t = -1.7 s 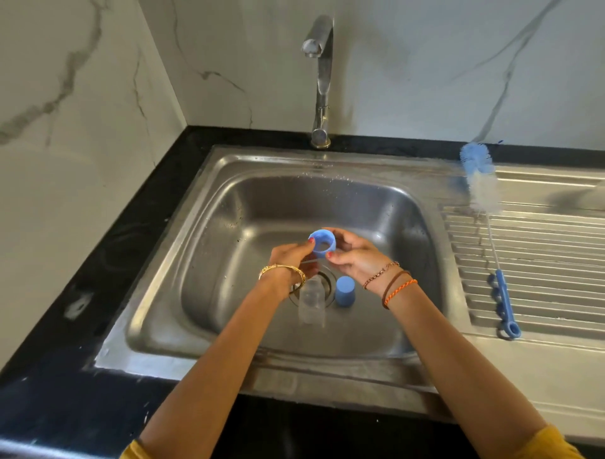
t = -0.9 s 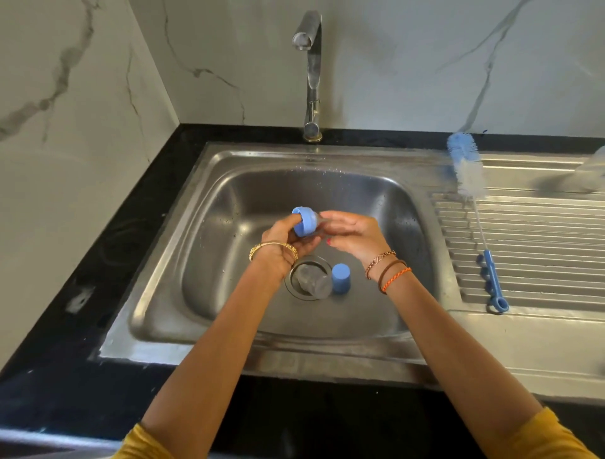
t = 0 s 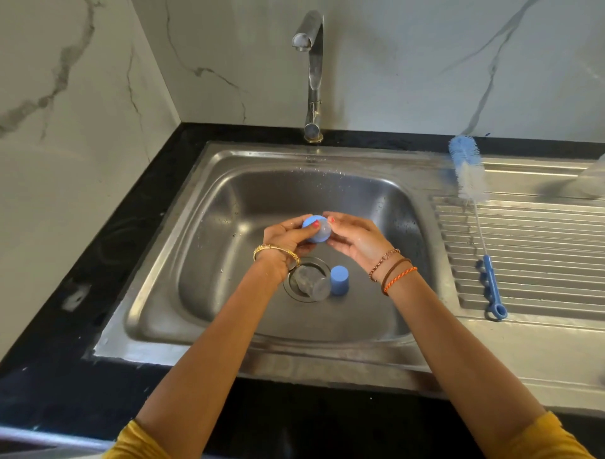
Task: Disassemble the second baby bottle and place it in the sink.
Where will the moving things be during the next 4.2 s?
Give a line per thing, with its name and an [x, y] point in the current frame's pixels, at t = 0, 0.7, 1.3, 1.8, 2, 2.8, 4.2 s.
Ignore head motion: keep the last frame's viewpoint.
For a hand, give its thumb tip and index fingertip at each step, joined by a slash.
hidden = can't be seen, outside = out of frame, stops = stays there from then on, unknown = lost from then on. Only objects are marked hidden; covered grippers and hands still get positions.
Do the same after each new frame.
left hand: [317, 225]/[315, 219] [321, 235]/[316, 227] [328, 242]/[322, 223] [328, 241]/[327, 225] [323, 240]/[323, 228] [318, 234]/[319, 220] [301, 228]/[303, 231]
right hand: [327, 220]/[318, 216] [324, 239]/[321, 227] [322, 238]/[319, 227] [319, 238]/[319, 228] [320, 236]/[319, 229] [323, 231]/[314, 220] [318, 228]/[305, 213]

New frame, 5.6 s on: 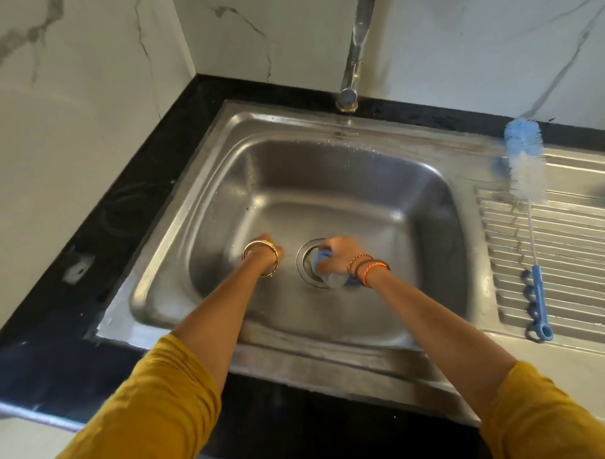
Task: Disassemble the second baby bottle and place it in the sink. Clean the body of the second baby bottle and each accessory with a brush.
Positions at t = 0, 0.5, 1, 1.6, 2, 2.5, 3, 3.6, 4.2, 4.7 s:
blue bottle collar ring: [322, 258] [315, 288] stops
clear baby bottle body: [334, 277] [334, 277] [334, 277] [334, 277] [334, 277] [334, 277] [329, 272] [317, 255] [299, 155] [234, 118]
blue and white bottle brush: [528, 195] [528, 195] [528, 195] [528, 195] [528, 195] [532, 200] [444, 153] [399, 153] [411, 156] [377, 195]
left hand: [274, 251]/[270, 253] [294, 259]/[276, 265] [317, 246]/[309, 256] [349, 260]/[338, 260] unknown
right hand: [318, 265]/[319, 263] [303, 295]/[309, 273] [354, 240]/[345, 237] [450, 217]/[459, 200] [518, 259]/[549, 247] [537, 269]/[533, 274] [464, 226]/[453, 240] [430, 219]/[421, 235] [462, 242]/[461, 245] [452, 267]/[450, 267]

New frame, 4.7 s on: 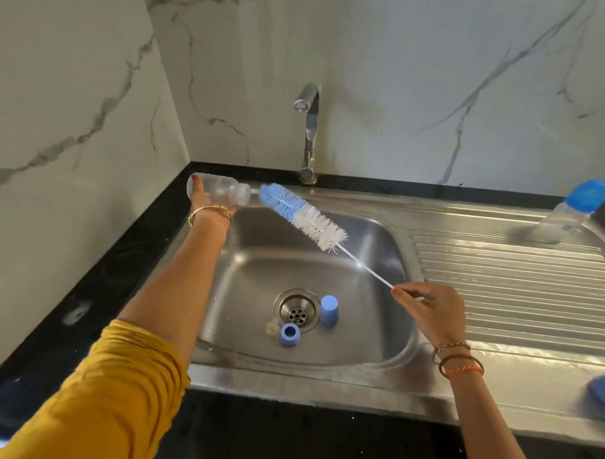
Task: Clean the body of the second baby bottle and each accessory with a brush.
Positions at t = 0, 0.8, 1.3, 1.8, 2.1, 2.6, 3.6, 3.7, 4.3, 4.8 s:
clear baby bottle body: [219, 190] [227, 196] [250, 197] [240, 187] [237, 185] [244, 191] [239, 188] [238, 191] [227, 193] [228, 189]
blue and white bottle brush: [333, 241] [327, 245] [304, 235] [296, 236] [299, 221] [307, 233] [299, 233] [296, 235] [288, 238] [284, 233]
left hand: [200, 173]/[216, 184] [210, 180]/[220, 197] [246, 181]/[251, 200] [230, 168]/[242, 186] [226, 168]/[238, 184] [243, 170]/[240, 192] [251, 181]/[254, 187] [248, 181]/[250, 189] [236, 188]/[236, 197] [234, 175]/[235, 190]
right hand: [392, 290]/[389, 289] [392, 287]/[387, 287] [373, 278]/[366, 279] [343, 274]/[347, 283] [379, 258]/[380, 264] [373, 284]/[382, 284] [363, 278]/[358, 297] [359, 278]/[355, 297] [347, 277]/[349, 294] [343, 280]/[353, 300]

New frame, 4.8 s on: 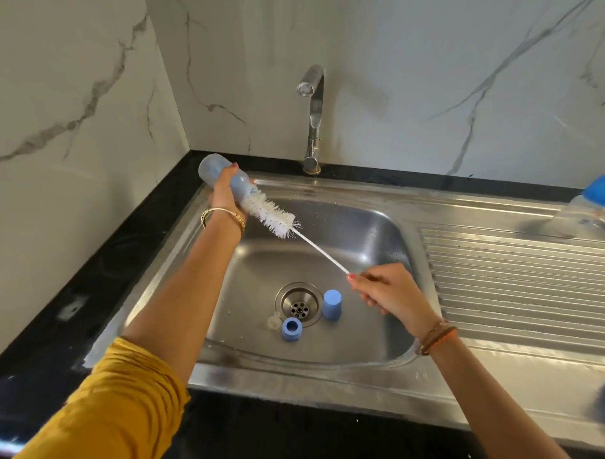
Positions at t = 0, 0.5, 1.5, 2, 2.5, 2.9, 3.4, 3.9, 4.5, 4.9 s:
clear baby bottle body: [228, 179] [231, 177] [243, 184] [233, 191] [236, 212] [260, 211] [270, 220] [249, 217] [283, 224] [286, 226]
blue and white bottle brush: [286, 226] [291, 227] [298, 233] [313, 236] [325, 240] [312, 224] [307, 222] [303, 241] [314, 211] [323, 219]
left hand: [234, 165]/[236, 181] [241, 168]/[236, 177] [247, 171]/[252, 184] [236, 170]/[229, 193] [239, 189]/[224, 218] [269, 202]/[244, 212] [285, 210]/[257, 212] [253, 203]/[233, 214] [289, 212]/[264, 216] [277, 215]/[288, 220]
right hand: [348, 275]/[358, 297] [340, 274]/[348, 292] [347, 279]/[349, 300] [373, 272]/[376, 293] [379, 283]/[377, 296] [350, 293]/[330, 293] [339, 287]/[327, 269] [347, 320]/[331, 303] [351, 287]/[337, 266] [343, 285]/[327, 283]

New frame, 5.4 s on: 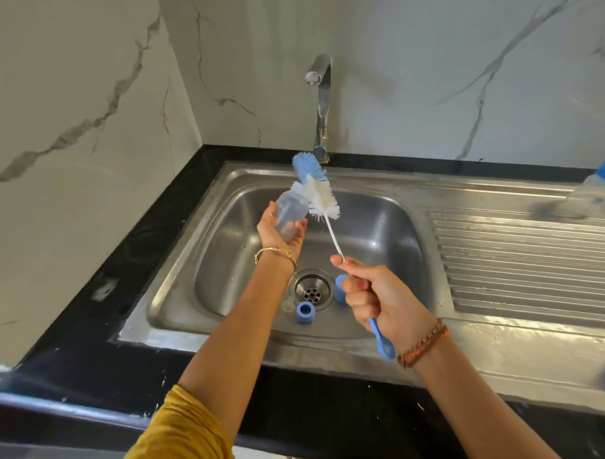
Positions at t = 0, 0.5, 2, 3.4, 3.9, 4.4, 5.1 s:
blue bottle collar ring: [305, 311] [305, 311] [305, 311] [305, 311] [305, 311] [305, 311] [317, 302]
clear baby bottle body: [290, 211] [299, 219] [310, 202] [273, 221] [264, 256] [277, 268] [281, 275]
blue and white bottle brush: [324, 211] [309, 201] [320, 179] [325, 232] [321, 244] [326, 252] [339, 229]
left hand: [280, 202]/[291, 209] [286, 208]/[300, 212] [305, 200]/[300, 207] [276, 216]/[255, 227] [280, 267]/[265, 252] [280, 290]/[270, 262] [314, 307]/[315, 298]
right hand: [340, 266]/[331, 261] [325, 266]/[312, 264] [350, 236]/[336, 227] [347, 286]/[329, 283] [335, 285]/[323, 282] [339, 293]/[325, 287] [357, 278]/[342, 273]

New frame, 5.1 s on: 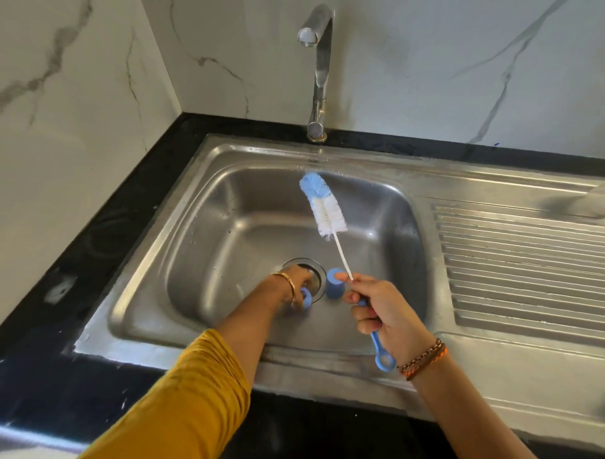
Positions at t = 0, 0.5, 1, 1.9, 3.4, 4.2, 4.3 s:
blue bottle collar ring: [305, 298] [271, 183] [276, 171] [278, 172] [284, 172] [277, 178] [275, 173]
clear baby bottle body: [262, 285] [262, 319] stops
blue and white bottle brush: [333, 227] [305, 205] [320, 189] [302, 216] [313, 186] [305, 183] [314, 178]
left hand: [303, 302]/[304, 292] [266, 175]/[272, 178] [265, 160]/[280, 170] [273, 166]/[287, 173] [271, 162]/[285, 171] [267, 167]/[283, 171] [262, 163]/[276, 170]
right hand: [350, 283]/[334, 278] [346, 275]/[323, 273] [353, 271]/[332, 254] [333, 294]/[311, 282] [343, 259]/[327, 238] [345, 254]/[323, 235] [348, 246]/[329, 229]

